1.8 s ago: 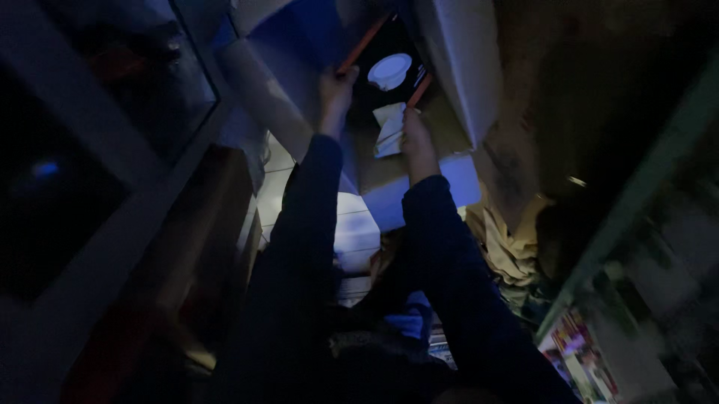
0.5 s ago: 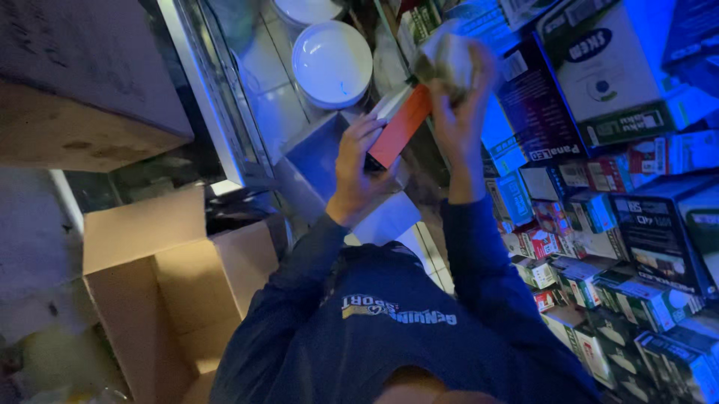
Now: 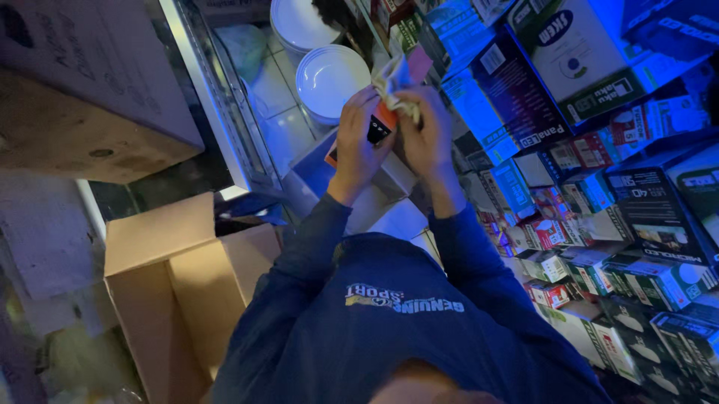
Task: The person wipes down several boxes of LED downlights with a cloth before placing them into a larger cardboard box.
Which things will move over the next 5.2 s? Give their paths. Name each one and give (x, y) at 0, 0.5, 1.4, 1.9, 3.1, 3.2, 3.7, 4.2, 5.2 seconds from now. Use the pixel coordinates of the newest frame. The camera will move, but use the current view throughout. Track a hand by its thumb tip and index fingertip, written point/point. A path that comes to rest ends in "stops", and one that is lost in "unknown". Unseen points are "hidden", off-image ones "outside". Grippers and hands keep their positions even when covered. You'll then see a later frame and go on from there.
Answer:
black and orange LED downlight box: (380, 121) (393, 94) (362, 100) (425, 104) (408, 97) (406, 96) (383, 89) (392, 84) (381, 82)
pale wiping cloth: (395, 84) (487, 109) (447, 137) (482, 54) (447, 181) (503, 123) (447, 103) (421, 97) (504, 102)
left hand: (393, 128)/(378, 97) (377, 126)/(361, 93) (280, 81)/(295, 79) (392, 99)/(388, 81) (340, 92)/(355, 69) (335, 89)/(349, 63) (314, 97)/(329, 76) (321, 99)/(333, 79) (302, 92)/(324, 83)
right hand: (401, 110)/(400, 94) (531, 105)/(527, 91) (460, 142)/(453, 125) (472, 96)/(482, 54) (463, 178)/(454, 181) (526, 126)/(517, 116) (450, 122)/(446, 102) (419, 117)/(412, 98) (515, 132)/(526, 108)

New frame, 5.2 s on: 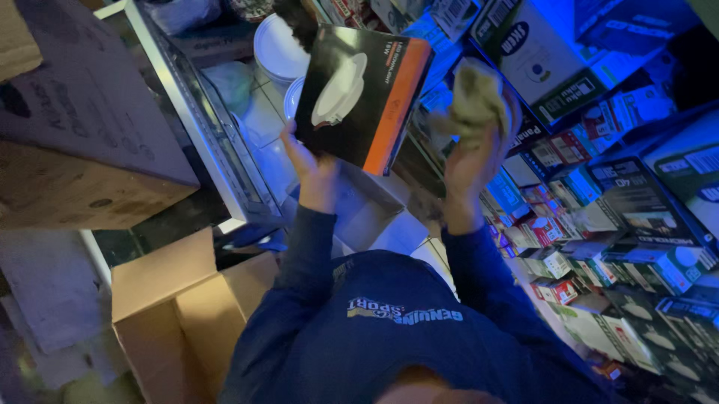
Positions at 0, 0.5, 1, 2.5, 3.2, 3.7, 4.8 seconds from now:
black and orange LED downlight box: (362, 99) (358, 90) (375, 101) (397, 131) (404, 126) (398, 114) (395, 126)
pale wiping cloth: (477, 101) (392, 123) (432, 140) (411, 76) (471, 60) (395, 131) (398, 211)
left hand: (289, 119)/(308, 107) (298, 118)/(314, 102) (313, 122)/(330, 109) (400, 175)/(378, 123) (385, 165)/(379, 146) (366, 148)/(365, 128) (334, 133)/(341, 132)
right hand: (493, 128)/(500, 104) (386, 157)/(384, 129) (466, 132)/(452, 112) (416, 99)/(404, 77) (474, 76)/(496, 45) (393, 163)/(386, 131) (416, 220)/(404, 217)

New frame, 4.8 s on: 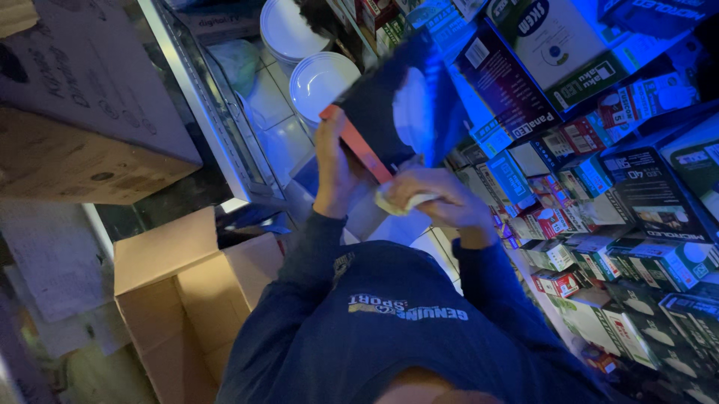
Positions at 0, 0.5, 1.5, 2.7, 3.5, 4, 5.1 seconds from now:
black and orange LED downlight box: (399, 110) (403, 123) (381, 88) (346, 69) (352, 72) (384, 135) (364, 49)
pale wiping cloth: (401, 196) (433, 62) (380, 173) (381, 138) (442, 163) (440, 64) (397, 167)
left hand: (336, 115)/(344, 115) (356, 127)/(356, 127) (307, 116)/(319, 102) (333, 113)/(291, 89) (279, 87)/(303, 71) (316, 94)/(349, 84) (280, 86)/(297, 65)
right hand: (419, 206)/(407, 203) (416, 102)/(417, 62) (397, 192)/(385, 186) (382, 163)/(379, 152) (463, 157)/(461, 138) (450, 92)/(437, 65) (404, 174)/(411, 151)

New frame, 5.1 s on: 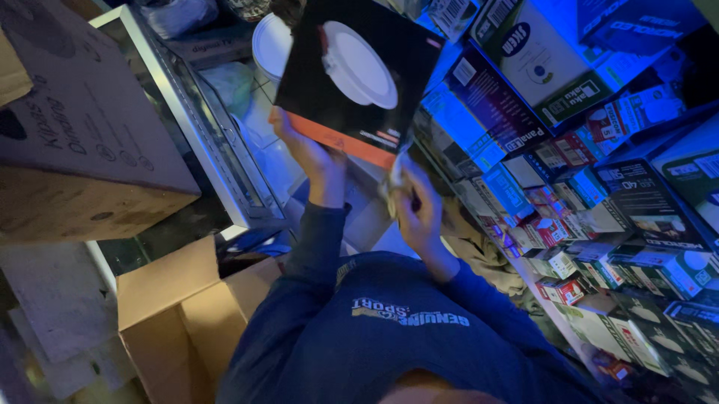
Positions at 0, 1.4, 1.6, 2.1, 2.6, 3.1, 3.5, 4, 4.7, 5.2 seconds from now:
black and orange LED downlight box: (357, 73) (378, 123) (395, 138) (377, 111) (405, 138) (395, 189) (467, 130) (507, 114) (564, 2) outside
pale wiping cloth: (395, 185) (497, 137) (488, 89) (471, 140) (401, 174) (474, 205) (475, 224) (480, 217) (534, 146) (618, 95)
left hand: (275, 113)/(291, 91) (333, 128)/(328, 109) (348, 142)/(341, 122) (348, 154)/(315, 133) (382, 176)/(358, 157) (345, 181)/(344, 165) (380, 160)/(329, 130) (435, 159)/(420, 124) (485, 50)/(471, 21) (480, 32)/(469, 5)
right hand: (403, 192)/(409, 169) (495, 145)/(527, 125) (493, 124)/(514, 98) (482, 136)/(493, 117) (422, 187)/(400, 167) (480, 193)/(465, 155) (501, 179)/(508, 160) (538, 195)/(526, 173) (603, 103)/(578, 89) (645, 51)/outside

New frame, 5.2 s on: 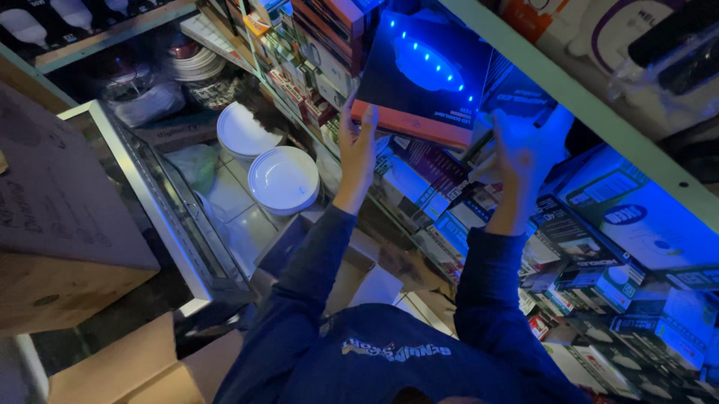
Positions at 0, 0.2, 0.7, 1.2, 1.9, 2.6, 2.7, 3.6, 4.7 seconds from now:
black and orange LED downlight box: (422, 76) (425, 77) (438, 73) (447, 54) (453, 54) hidden hidden hidden hidden
pale wiping cloth: (490, 151) (486, 150) (490, 161) (488, 171) (445, 216) (395, 333) (394, 354) outside outside
left hand: (369, 109)/(361, 89) (371, 105)/(363, 87) (381, 89)/(377, 72) (422, 72)/(385, 57) (394, 105)/(390, 89) (378, 317)/(386, 305) (378, 344)/(387, 335) outside outside
right hand: (497, 119)/(565, 98) (496, 116)/(562, 93) (506, 136)/(572, 119) (493, 144)/(553, 121) (467, 201)/(487, 179) (408, 337)/(412, 300) (403, 367)/(415, 327) outside outside

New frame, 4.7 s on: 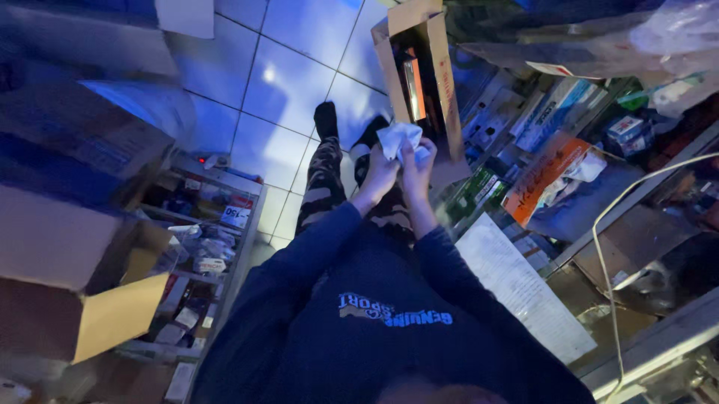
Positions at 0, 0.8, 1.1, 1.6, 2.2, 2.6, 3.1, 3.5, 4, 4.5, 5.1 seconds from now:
pale wiping cloth: (400, 141) (413, 168) (421, 169) (409, 168) (267, 25) outside outside outside outside hidden hidden
narrow cardboard carton of downlight boxes: (418, 90) (395, 117) (400, 125) (356, 109) outside outside outside outside outside outside outside
left hand: (396, 162)/(397, 140) (374, 144)/(364, 150) (376, 151)/(373, 150) (321, 152)/(322, 161) (85, 33)/(112, 69) outside outside outside outside outside outside
right hand: (409, 145)/(418, 140) (441, 156)/(415, 143) (432, 153)/(428, 153) (437, 151)/(420, 149) outside outside outside outside outside outside outside

